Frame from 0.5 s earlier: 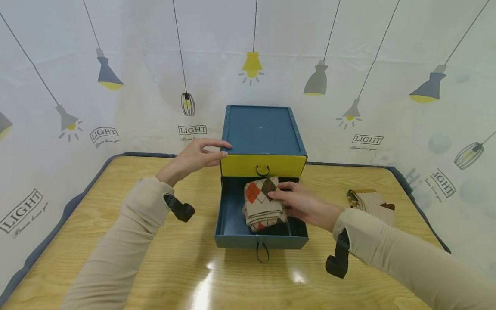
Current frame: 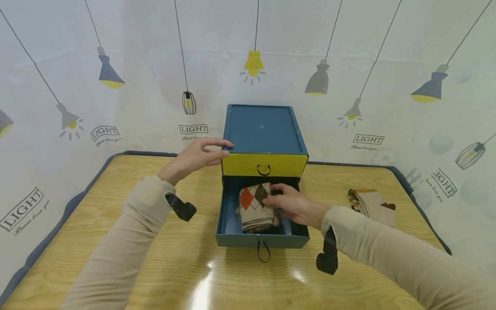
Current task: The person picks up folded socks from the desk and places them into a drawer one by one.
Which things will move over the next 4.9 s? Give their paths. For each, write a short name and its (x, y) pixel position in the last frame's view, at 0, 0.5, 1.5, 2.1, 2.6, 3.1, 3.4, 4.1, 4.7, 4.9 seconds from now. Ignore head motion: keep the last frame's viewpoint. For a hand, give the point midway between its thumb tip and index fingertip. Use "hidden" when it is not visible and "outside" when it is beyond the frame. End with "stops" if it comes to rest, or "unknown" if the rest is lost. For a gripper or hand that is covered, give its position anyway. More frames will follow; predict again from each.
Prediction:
blue drawer with loop handle: (262, 223) (262, 223) (262, 223) (263, 224) (263, 223) (263, 215) (262, 204) (261, 187) stops
right hand: (266, 191) (269, 186) (281, 249) (267, 247) (266, 245) (267, 231) (266, 215) (263, 191) (264, 188) (268, 192)

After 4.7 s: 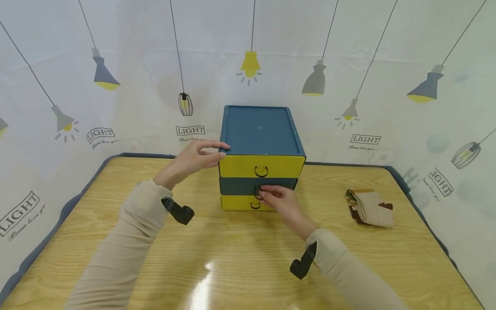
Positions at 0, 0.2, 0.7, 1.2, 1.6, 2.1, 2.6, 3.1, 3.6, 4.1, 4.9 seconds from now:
yellow drawer with loop handle: (255, 203) (255, 203) (255, 203) (255, 203) (255, 208) (257, 223) (256, 233) stops
right hand: (262, 189) (265, 193) (258, 204) (258, 204) (258, 211) (260, 238) (261, 256) (262, 261) (281, 256) (355, 200) (375, 196)

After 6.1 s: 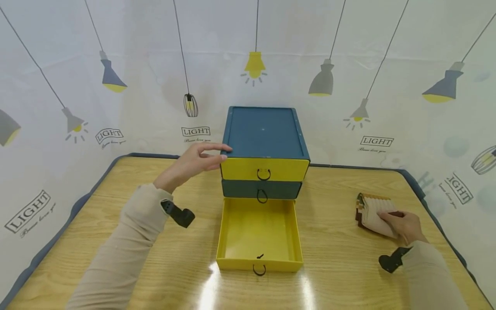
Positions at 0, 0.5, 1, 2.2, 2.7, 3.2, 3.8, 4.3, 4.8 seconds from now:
cream ribbed folded socks with brown trim: (377, 215) (376, 215) (373, 216) (304, 233) (271, 235) (260, 229) (252, 229) stops
right hand: (376, 211) (375, 211) (371, 209) (308, 216) (278, 216) (269, 212) (265, 213) (268, 209) (277, 206)

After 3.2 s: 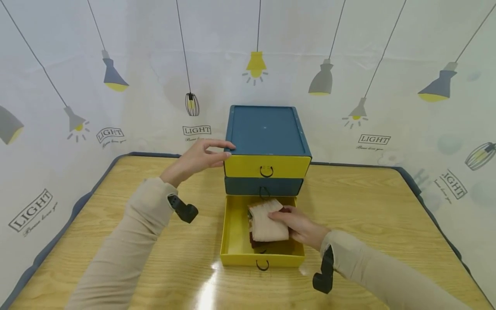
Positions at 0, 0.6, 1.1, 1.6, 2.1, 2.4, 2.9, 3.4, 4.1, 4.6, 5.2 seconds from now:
right hand: (270, 209) (267, 210) (270, 207) (279, 203) (280, 252) (274, 268) (268, 261) (267, 261) (265, 258) (267, 259) (267, 244)

